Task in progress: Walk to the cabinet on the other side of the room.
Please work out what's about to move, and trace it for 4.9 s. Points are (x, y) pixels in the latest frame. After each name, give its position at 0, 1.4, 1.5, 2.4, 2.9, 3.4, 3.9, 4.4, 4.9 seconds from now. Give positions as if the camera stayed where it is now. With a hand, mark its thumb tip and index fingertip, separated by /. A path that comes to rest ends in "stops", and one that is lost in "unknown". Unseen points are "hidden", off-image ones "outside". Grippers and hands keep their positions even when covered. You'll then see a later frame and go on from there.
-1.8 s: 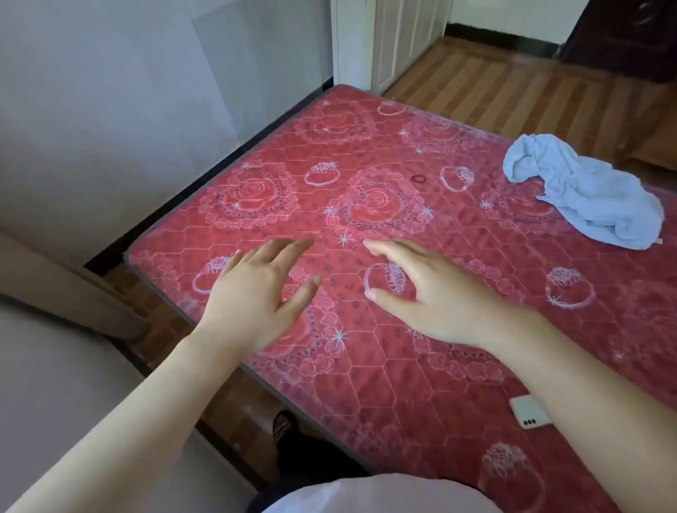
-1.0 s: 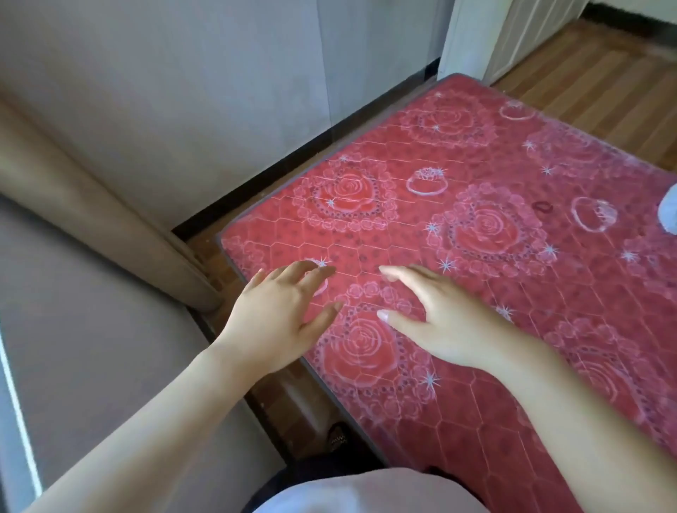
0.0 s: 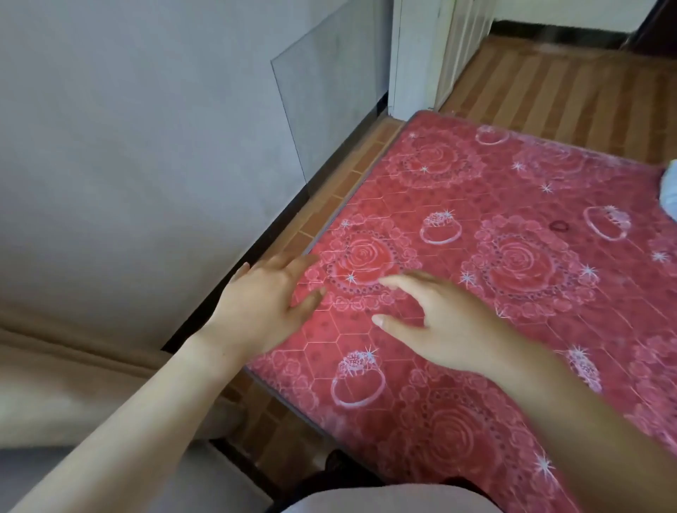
left hand: (324, 288)/(318, 255) (145, 181)/(161, 164) (134, 176)/(151, 160) (48, 121)/(74, 114) (199, 64)/(213, 59) (302, 23)/(316, 20) outside outside outside
right hand: (371, 314)/(372, 272) (158, 207)/(182, 186) (146, 208)/(168, 187) (62, 128)/(82, 111) (207, 72)/(224, 65) (303, 36)/(320, 32) outside outside outside

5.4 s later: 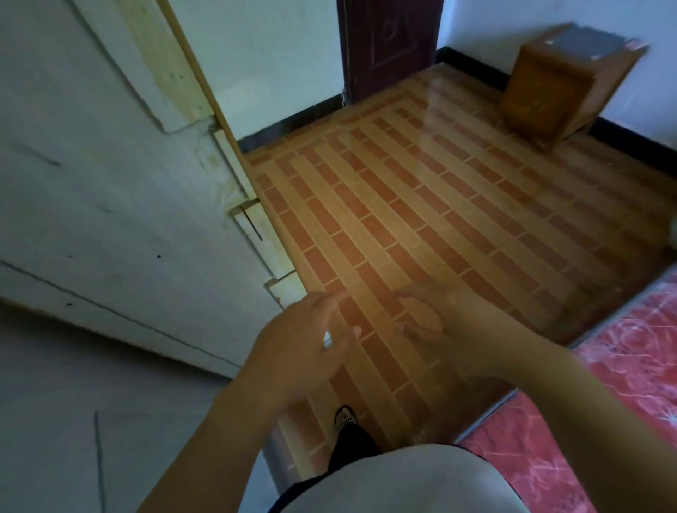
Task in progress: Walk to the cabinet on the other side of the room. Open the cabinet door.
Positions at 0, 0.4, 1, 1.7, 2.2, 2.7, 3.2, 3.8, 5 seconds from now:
left hand: (363, 324)/(356, 282) (377, 204)/(383, 177) (449, 74)/(445, 63) (412, 24)/(407, 19) outside outside outside outside outside
right hand: (392, 323)/(384, 281) (394, 219)/(398, 189) (465, 86)/(463, 70) (423, 17)/(420, 14) outside outside outside outside outside

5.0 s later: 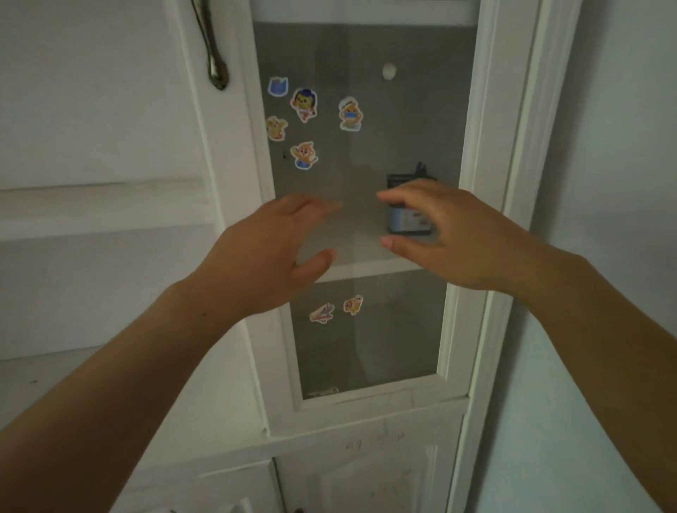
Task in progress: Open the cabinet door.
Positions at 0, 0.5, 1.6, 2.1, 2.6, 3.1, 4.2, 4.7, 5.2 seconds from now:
white-framed glass cabinet door: (368, 169) (368, 169) (368, 169) (368, 169) (368, 169) (315, 6) (319, 3) outside outside
left hand: (338, 249)/(341, 197) (293, 174)/(293, 110) (171, 39)/outside (175, 34)/outside (179, 57)/outside (182, 61)/outside stops
right hand: (379, 236)/(373, 187) (331, 171)/(326, 116) (189, 33)/outside (171, 14)/outside (189, 34)/outside (180, 12)/outside (188, 14)/outside (181, 3)/outside outside

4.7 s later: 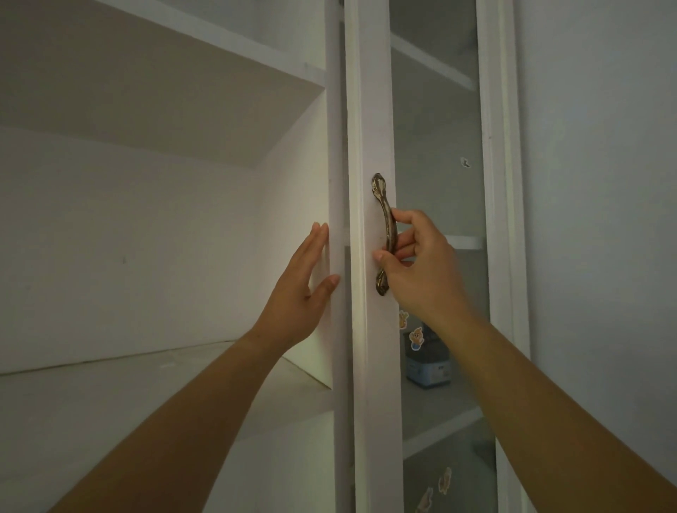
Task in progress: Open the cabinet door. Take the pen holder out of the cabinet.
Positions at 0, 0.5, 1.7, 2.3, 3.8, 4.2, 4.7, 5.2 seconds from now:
white-framed glass cabinet door: (437, 243) (453, 239) (503, 231) (528, 255) (617, 281) (609, 277) (603, 276) (618, 272)
left hand: (338, 272)/(325, 222) (340, 271)/(324, 223) (532, 165)/(514, 109) (660, 146)/(634, 89) outside outside outside outside
right hand: (372, 245)/(385, 209) (419, 244)/(432, 201) (541, 241)/(552, 188) outside outside outside outside outside

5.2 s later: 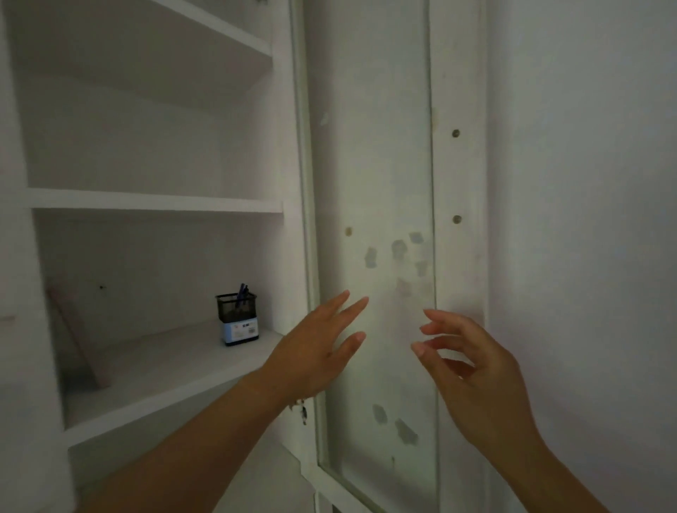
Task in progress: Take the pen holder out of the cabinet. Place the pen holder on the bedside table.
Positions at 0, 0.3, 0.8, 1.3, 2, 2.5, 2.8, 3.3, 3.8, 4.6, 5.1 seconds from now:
black mesh pen holder with pens: (238, 318) (238, 318) (238, 318) (238, 318) (236, 319) (229, 317) (231, 323) (239, 370) outside hidden hidden
left hand: (367, 334)/(370, 293) (229, 365)/(241, 339) (183, 339)/(192, 325) (213, 300)/(210, 289) (199, 306)/(200, 295) (196, 303)/(196, 293) (189, 298)/(193, 289) (187, 351)/(209, 326) outside/(253, 472) unknown
right hand: (416, 346)/(420, 316) (269, 370)/(272, 343) (219, 341)/(223, 320) (233, 311)/(246, 286) (234, 310)/(237, 295) (232, 312)/(234, 300) (230, 314)/(229, 304) (240, 358)/(235, 342) outside unknown

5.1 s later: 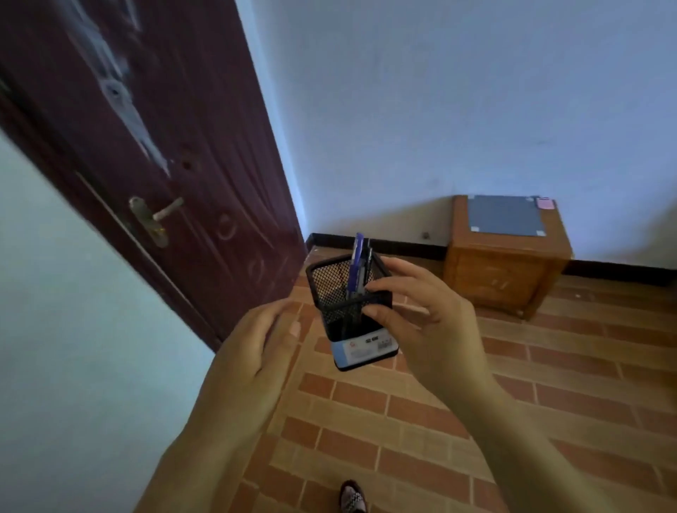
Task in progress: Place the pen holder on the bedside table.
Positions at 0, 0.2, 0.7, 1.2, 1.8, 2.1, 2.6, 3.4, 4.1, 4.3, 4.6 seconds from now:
black mesh pen holder with pens: (352, 312) (384, 268) (411, 213) (497, 162) (621, 125) (620, 107) (593, 89) (562, 132) (538, 183) (533, 186) (531, 187)
left hand: (296, 323)/(305, 300) (339, 268)/(344, 248) (378, 191)/(388, 183) (467, 147)/(472, 142) (590, 103)/(593, 102) (596, 90)/(600, 90) (572, 73)/(573, 73) (555, 110)/(551, 111) (537, 172)/(531, 169) (533, 178)/(528, 174) (534, 183)/(530, 177)
right hand: (368, 307)/(363, 289) (397, 264)/(393, 244) (421, 207)/(420, 188) (508, 155)/(511, 139) (634, 116)/(640, 103) (631, 100)/(635, 89) (601, 84)/(601, 74) (568, 127)/(567, 122) (543, 181)/(543, 178) (539, 185)/(538, 181) (537, 192)/(536, 188)

